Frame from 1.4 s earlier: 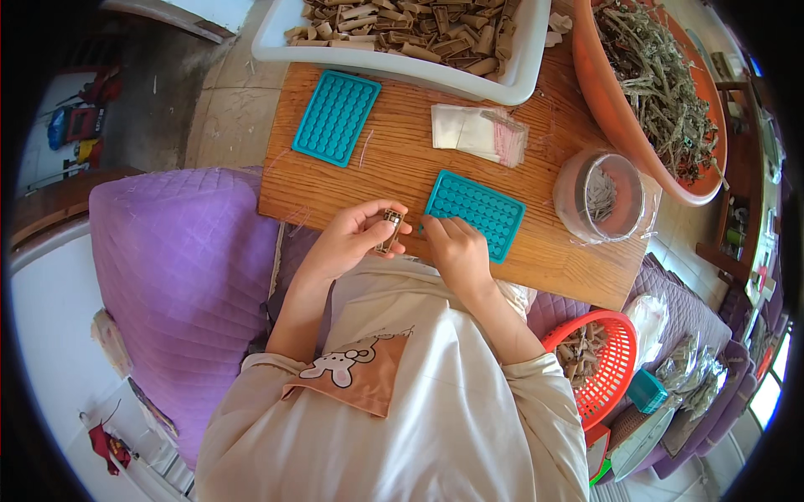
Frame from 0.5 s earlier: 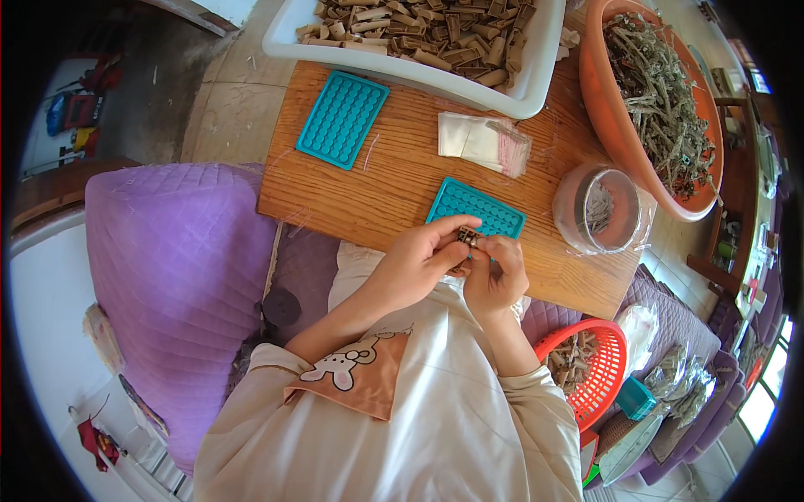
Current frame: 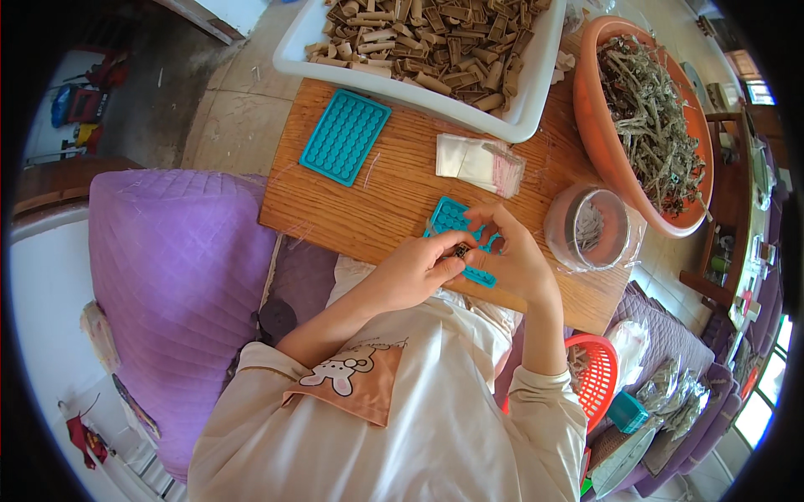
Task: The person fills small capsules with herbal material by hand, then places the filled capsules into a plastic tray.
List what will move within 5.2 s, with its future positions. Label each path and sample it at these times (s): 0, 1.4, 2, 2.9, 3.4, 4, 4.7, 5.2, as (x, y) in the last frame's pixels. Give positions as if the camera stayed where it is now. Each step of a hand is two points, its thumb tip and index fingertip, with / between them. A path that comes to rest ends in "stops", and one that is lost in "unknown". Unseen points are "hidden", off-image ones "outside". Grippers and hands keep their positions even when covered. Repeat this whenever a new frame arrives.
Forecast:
brown capsule half-shell with metal insert: (460, 251) (424, 201) (456, 209) (468, 210) (465, 212) (444, 209) (457, 217) (465, 226)
brown capsule half-shell cover: hidden (502, 19) (517, 136) (480, 213) (474, 215) (450, 212) (462, 217) (468, 227)
left hand: (461, 262)/(468, 249) (428, 190)/(435, 173) (443, 200)/(457, 171) (478, 234)/(477, 191) (476, 228)/(485, 206) (436, 195)/(467, 190) (443, 200)/(471, 195) (452, 206)/(479, 207)
right hand: (465, 253)/(472, 220) (505, 24)/(496, 7) (524, 151)/(532, 134) (466, 233)/(481, 216) (449, 235)/(459, 219) (585, 230)/(586, 224) (605, 214)/(600, 208) (609, 224)/(608, 219)

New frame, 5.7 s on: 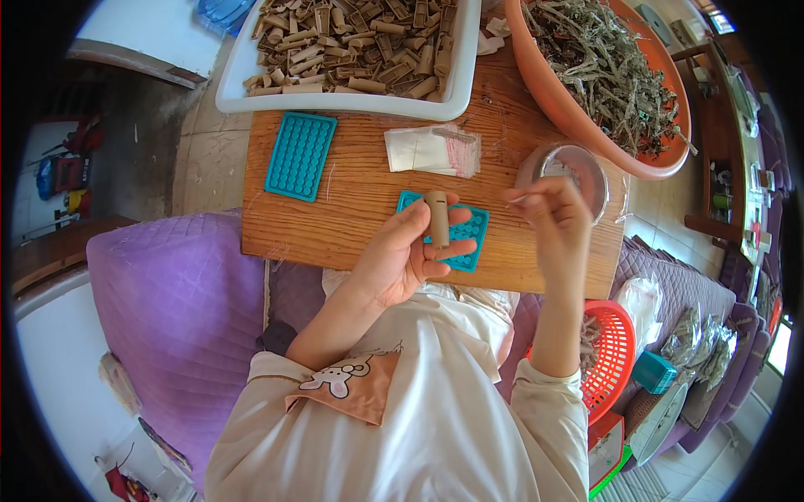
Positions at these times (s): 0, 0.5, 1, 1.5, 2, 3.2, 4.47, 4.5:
brown capsule half-shell with metal insert: (437, 218) (443, 240) (442, 254) (466, 295) hidden hidden hidden hidden
brown capsule half-shell cover: (441, 218) (445, 239) (444, 254) (469, 296) hidden hidden hidden hidden
small translucent plastic tab: (518, 200) (460, 225) hidden hidden hidden hidden hidden hidden
left hand: (416, 202)/(450, 200) (427, 219)/(456, 209) (434, 236)/(453, 231) (464, 281)/(480, 286) (464, 295)/(474, 281) (430, 179)/(435, 178) (401, 203)/(406, 200) (400, 204)/(406, 201)
right hand: (533, 193)/(529, 190) (466, 225)/(471, 219) (456, 239)/(456, 235) (482, 286)/(481, 279) (605, 390)/(604, 382) (589, 420)/(601, 429) (591, 418)/(608, 422) (591, 419)/(607, 424)

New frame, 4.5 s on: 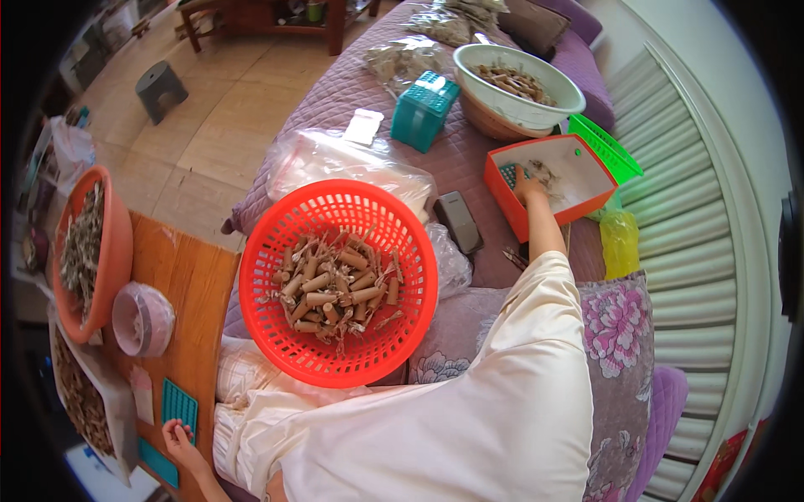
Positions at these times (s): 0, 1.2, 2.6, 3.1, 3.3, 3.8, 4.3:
teal tray of button cells: (510, 174) (513, 173) (498, 171) (522, 113) (436, 88) (179, 398) (204, 378)
left hand: (176, 426)/(176, 421) (202, 445)/(202, 440) (193, 442)/(192, 439) (199, 446)/(197, 442) (203, 444)/(203, 439) (207, 447)/(197, 444) (206, 423)/(178, 405)
right hand: (503, 193)/(519, 164) (509, 190)/(530, 163) (496, 191)/(517, 162) (518, 137)/(531, 102) (448, 135)/(438, 65) (214, 404)/(163, 389) (229, 381)/(186, 369)

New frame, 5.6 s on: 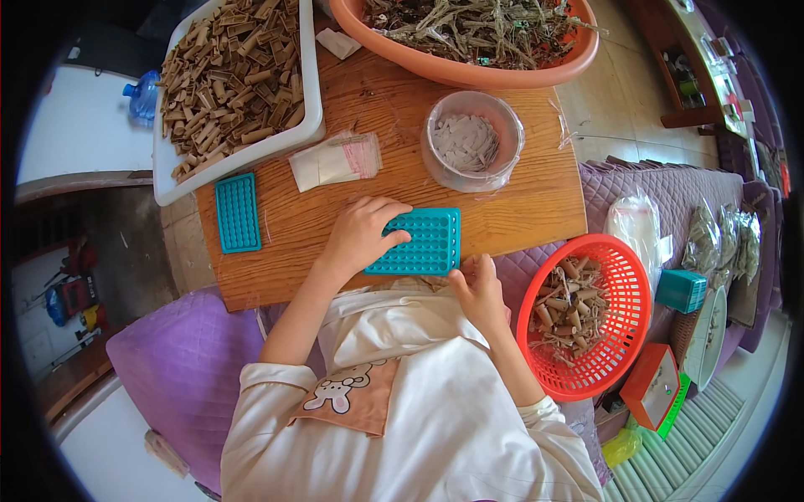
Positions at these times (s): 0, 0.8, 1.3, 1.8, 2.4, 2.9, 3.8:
empty teal plastic tray: (413, 242) (408, 259) (405, 280) (374, 226) (355, 240) stops
left hand: (408, 239)/(408, 214) (403, 255)/(389, 233) (400, 282)/(388, 255) (359, 257)/(361, 253) (333, 264)/(327, 260) (368, 238)/(366, 233) (644, 385)/(645, 374)
right hand: (457, 272)/(470, 264) (444, 277)/(460, 265) (440, 294)/(444, 282) (416, 225)/(417, 205) (486, 310)/(487, 292) (664, 426)/(663, 432) (649, 423)/(654, 413)

